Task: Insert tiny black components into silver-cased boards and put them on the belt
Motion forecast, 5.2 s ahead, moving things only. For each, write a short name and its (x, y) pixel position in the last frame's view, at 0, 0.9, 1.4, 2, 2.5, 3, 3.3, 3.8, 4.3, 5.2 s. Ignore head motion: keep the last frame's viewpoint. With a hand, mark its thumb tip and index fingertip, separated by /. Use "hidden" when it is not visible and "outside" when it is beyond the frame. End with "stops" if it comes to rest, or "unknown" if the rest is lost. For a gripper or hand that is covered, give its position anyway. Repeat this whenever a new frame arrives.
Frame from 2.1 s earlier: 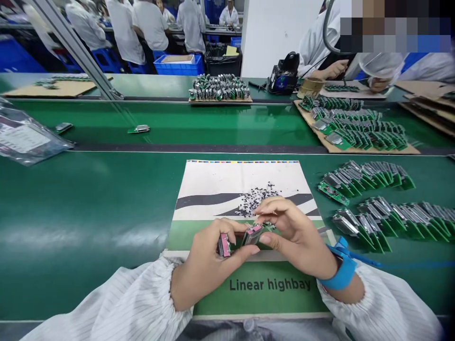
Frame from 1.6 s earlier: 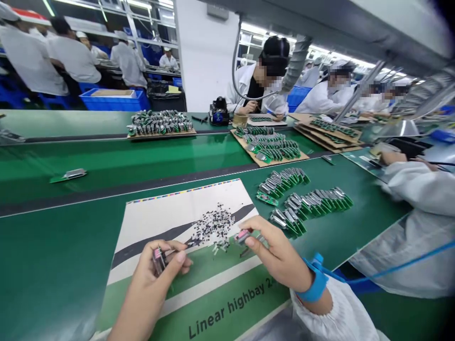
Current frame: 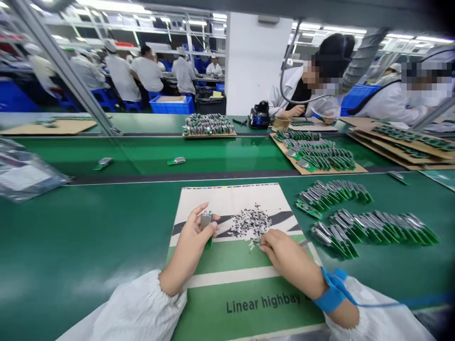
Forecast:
silver-cased green circuit board: (207, 224) hidden hidden (215, 241) (217, 249) (221, 254) stops
silver-cased green circuit board: (177, 161) (196, 162) (204, 178) (233, 234) (241, 234) (240, 236) stops
left hand: (216, 218)/(208, 203) (201, 162)/(198, 159) unknown

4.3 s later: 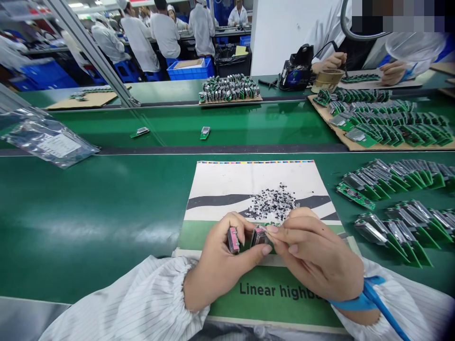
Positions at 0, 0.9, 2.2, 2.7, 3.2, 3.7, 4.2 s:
right hand: (280, 236)/(273, 247) (281, 233)/(297, 260) (282, 235)/(278, 254) (273, 235)/(293, 240) (272, 237)/(288, 234) (277, 237)/(289, 233) (271, 234)/(284, 232)

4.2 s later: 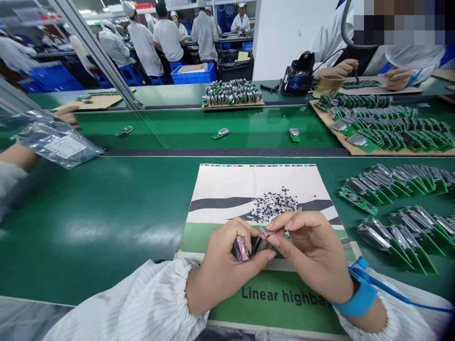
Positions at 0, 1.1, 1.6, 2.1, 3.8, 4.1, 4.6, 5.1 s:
silver-cased green circuit board: (241, 249) hidden hidden (199, 230) (206, 232) (224, 236) (225, 236) (228, 237)
silver-cased green circuit board: (264, 242) hidden hidden (227, 209) outside hidden hidden hidden
silver-cased green circuit board: (294, 134) hidden (186, 156) (176, 177) stops
silver-cased green circuit board: (221, 134) (221, 134) (183, 165) (174, 189) stops

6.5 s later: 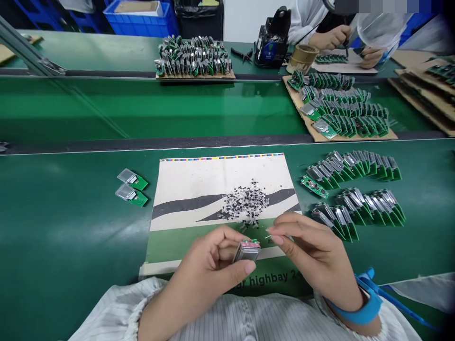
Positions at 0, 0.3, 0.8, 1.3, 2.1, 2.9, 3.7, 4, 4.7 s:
silver-cased green circuit board: (247, 252) (249, 259) (250, 263) (250, 262) (248, 258) (247, 259) (355, 212) (426, 169) hidden
silver-cased green circuit board: (132, 179) (132, 179) (132, 179) (132, 179) (132, 179) (132, 179) hidden hidden (174, 214)
left hand: (257, 259)/(249, 251) (264, 276)/(245, 262) (266, 284)/(249, 265) (265, 284)/(248, 266) (261, 276)/(253, 264) (258, 275)/(254, 264) unknown
right hand: (276, 237)/(267, 235) (282, 253)/(296, 246) (272, 259)/(269, 269) (273, 261)/(269, 264) (267, 258)/(279, 256) (262, 255)/(273, 259) (367, 196)/(345, 194) (430, 153)/(429, 154) (351, 187)/(351, 184)

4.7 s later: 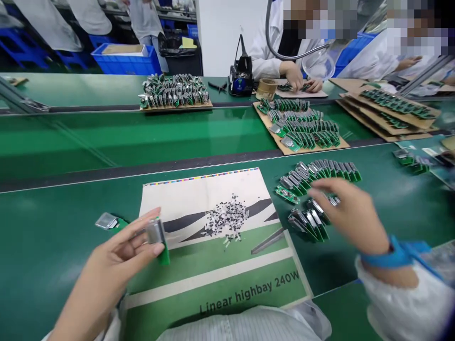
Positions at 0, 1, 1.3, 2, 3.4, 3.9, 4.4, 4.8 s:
silver-cased green circuit board: (158, 238) (189, 254) (192, 254) (187, 252) (183, 253) stops
silver-cased green circuit board: hidden (11, 167) (11, 167) (11, 167) (81, 149) (159, 255) (204, 288) (206, 286)
left hand: (169, 237)/(165, 212) (196, 256)/(196, 230) (197, 257)/(199, 231) (193, 257)/(194, 233) (101, 146)/(95, 141) (181, 252)/(185, 250) (225, 297)/(225, 294) (226, 304)/(230, 298)
right hand: (311, 194)/(311, 192) (245, 236)/(244, 244) (241, 240)/(240, 245) (244, 241)/(242, 249) (246, 244)/(240, 239) (251, 249)/(248, 248) (240, 271)/(230, 281) (245, 289)/(227, 290)

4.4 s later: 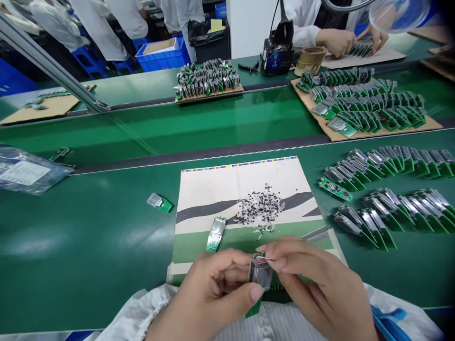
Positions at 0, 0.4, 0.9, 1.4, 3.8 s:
silver-cased green circuit board: (259, 277) (256, 273) (257, 270) (259, 271) (450, 203)
left hand: (265, 285)/(264, 282) (266, 292)/(270, 287) (267, 292)/(272, 286) (266, 291)/(271, 291) (163, 197)/(158, 193)
right hand: (281, 263)/(272, 270) (284, 280)/(267, 278) (278, 273)/(272, 276) (278, 261)/(277, 268) outside

